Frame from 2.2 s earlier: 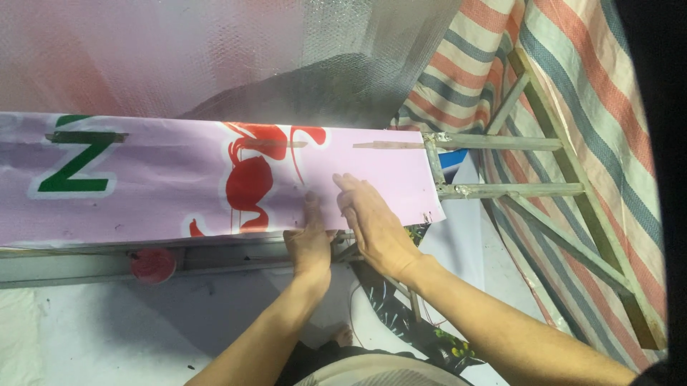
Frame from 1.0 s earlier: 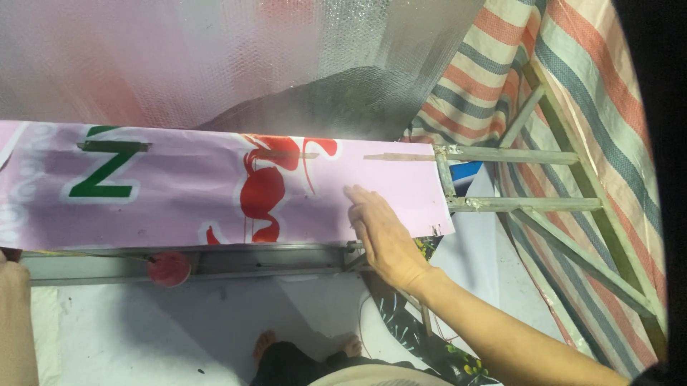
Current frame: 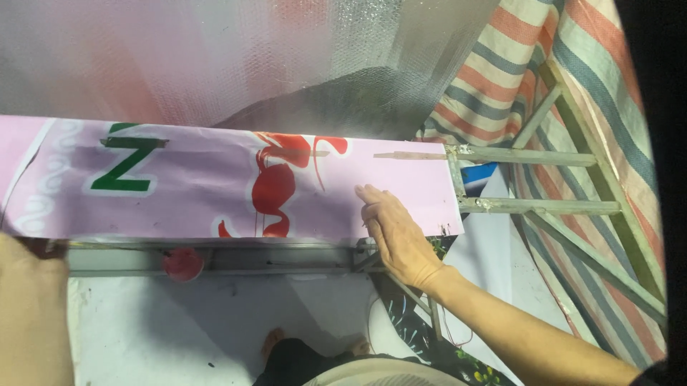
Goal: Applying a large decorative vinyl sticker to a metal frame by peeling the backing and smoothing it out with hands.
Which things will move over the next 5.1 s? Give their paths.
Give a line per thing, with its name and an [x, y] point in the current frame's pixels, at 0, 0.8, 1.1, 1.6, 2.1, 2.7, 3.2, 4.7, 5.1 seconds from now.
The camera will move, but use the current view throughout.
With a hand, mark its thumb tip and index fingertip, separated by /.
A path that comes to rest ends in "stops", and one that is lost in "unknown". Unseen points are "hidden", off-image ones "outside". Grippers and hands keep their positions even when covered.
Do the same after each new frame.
pink printed vinyl sheet: [236, 186] [243, 188] [247, 188] [244, 188] [245, 189] [247, 191] [245, 191] [273, 153] [271, 145]
right hand: [369, 220]/[365, 224] [372, 222]/[362, 209] [379, 220]/[364, 200] [468, 183]/[464, 178] [476, 221]/[470, 234] [457, 206]/[467, 222] [457, 211]/[467, 224] [474, 88]/[483, 97] [471, 82]/[487, 89]

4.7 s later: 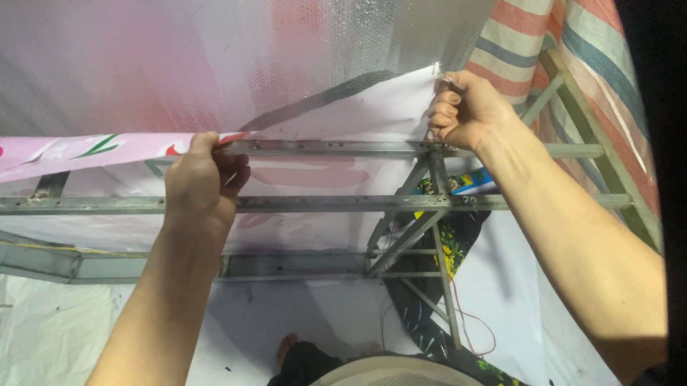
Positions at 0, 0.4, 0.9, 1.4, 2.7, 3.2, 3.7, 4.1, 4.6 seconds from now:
pink printed vinyl sheet: [242, 155] [238, 147] [219, 150] [226, 191] [242, 190] [244, 189] [248, 190] [257, 190] [256, 188]
left hand: [218, 137]/[222, 148] [214, 129]/[221, 138] [225, 159]/[217, 171] [242, 225]/[242, 236] [412, 265]/[425, 203] [397, 199]/[391, 204] [402, 188]/[394, 191] [417, 204]/[411, 210] [406, 228]/[417, 204]
right hand: [442, 81]/[452, 90] [441, 76]/[457, 81] [458, 131]/[467, 136] [439, 209]/[449, 227] [440, 207]/[435, 219] [451, 222]/[441, 238] [445, 233]/[440, 238] [444, 218]/[441, 224] [447, 187]/[451, 217]

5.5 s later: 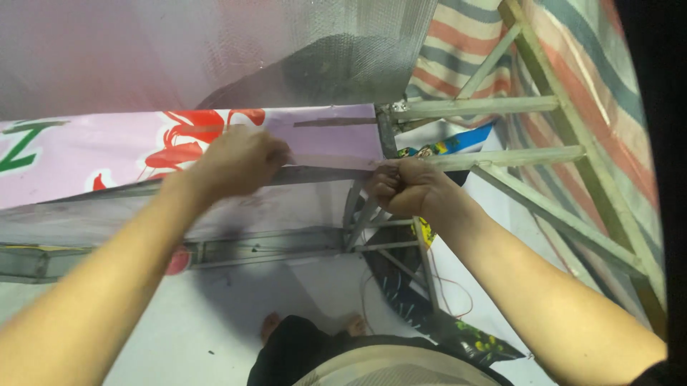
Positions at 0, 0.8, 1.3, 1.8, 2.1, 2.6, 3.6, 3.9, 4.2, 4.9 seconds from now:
pink printed vinyl sheet: [177, 146] [174, 157] [177, 163] [166, 162] [158, 163] [142, 164] [159, 168] stops
left hand: [278, 163]/[278, 167] [282, 182]/[299, 176] [289, 215]/[305, 169] [294, 213]/[308, 167] [297, 202]/[307, 169] [278, 201]/[298, 165] [286, 191]/[299, 170] [287, 196]/[300, 170] [292, 205]/[299, 168] [290, 212]/[290, 167]
right hand: [377, 163]/[396, 168] [377, 169]/[402, 169] [376, 167]/[390, 183] [377, 165]/[391, 185] [376, 163]/[388, 188] [392, 145]/[394, 180] [337, 140]/[322, 145] [329, 143]/[328, 149] [319, 151]/[320, 153] [307, 162]/[307, 162]

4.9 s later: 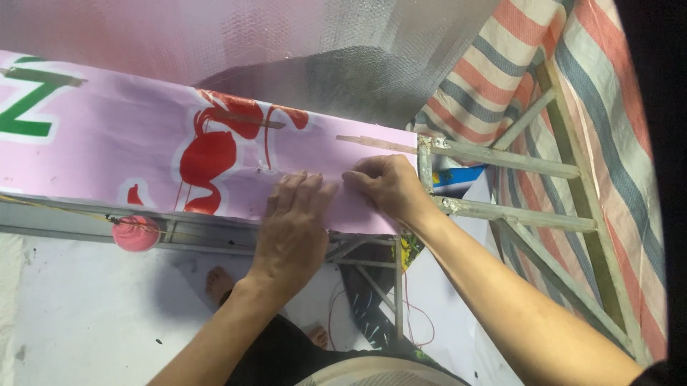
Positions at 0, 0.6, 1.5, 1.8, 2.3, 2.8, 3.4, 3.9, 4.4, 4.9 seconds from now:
pink printed vinyl sheet: [195, 152] [194, 153] [185, 156] [181, 162] [182, 153] [186, 145] [175, 147] [181, 161] [187, 160] [189, 153]
left hand: [317, 229]/[336, 186] [331, 206]/[327, 212] [385, 195]/[315, 165] [352, 215]/[307, 157] [326, 179]/[327, 198] [330, 202]/[303, 198] [303, 175]/[304, 169] [325, 203]/[325, 211] [329, 204]/[336, 212] [329, 202]/[336, 212]
right hand: [347, 181]/[345, 180] [346, 176]/[345, 182] [352, 164]/[356, 162] [341, 166]/[354, 167] [339, 168]/[360, 173] [344, 162]/[358, 174] [337, 165]/[357, 169] [337, 169]/[353, 175] [329, 178]/[346, 184] [334, 179]/[343, 185]

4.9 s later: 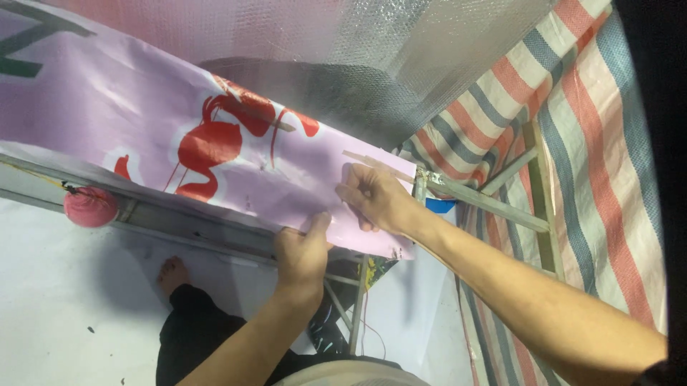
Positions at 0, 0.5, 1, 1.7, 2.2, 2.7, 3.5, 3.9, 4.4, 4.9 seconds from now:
left hand: [328, 215]/[332, 225] [343, 210]/[338, 226] [360, 211]/[344, 212] [369, 222]/[357, 209] [372, 221]/[364, 209] [363, 223]/[358, 217] [363, 203]/[353, 214] [352, 201]/[345, 211] [347, 211]/[336, 209] [333, 218]/[315, 219]
right hand: [338, 193]/[346, 200] [347, 193]/[350, 198] [351, 188]/[349, 195] [349, 190]/[350, 200] [347, 189]/[349, 197] [346, 193]/[353, 200] [347, 192]/[353, 199] [349, 189]/[354, 197] [342, 190]/[349, 199] [329, 191]/[338, 195]

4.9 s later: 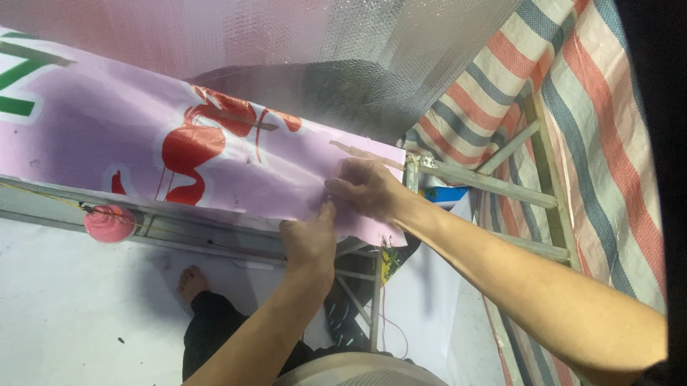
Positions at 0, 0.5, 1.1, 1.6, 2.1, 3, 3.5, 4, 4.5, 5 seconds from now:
pink printed vinyl sheet: [185, 142] [181, 145] [179, 137] [169, 160] [171, 160] [170, 150] [173, 152] stops
left hand: [322, 213]/[307, 217] [317, 213]/[306, 218] [359, 226]/[326, 201] [399, 233]/[329, 182] [361, 216]/[331, 202] [337, 206]/[337, 215] [383, 234]/[333, 192] [372, 222]/[333, 195] [311, 230]/[321, 238] [312, 229]/[321, 234]
right hand: [315, 187]/[325, 191] [322, 186]/[332, 187] [331, 190]/[333, 195] [346, 188]/[344, 195] [325, 192]/[329, 195] [316, 190]/[330, 196] [333, 194]/[335, 192] [328, 199]/[330, 196] [328, 197]/[333, 193] [325, 201]/[324, 200]

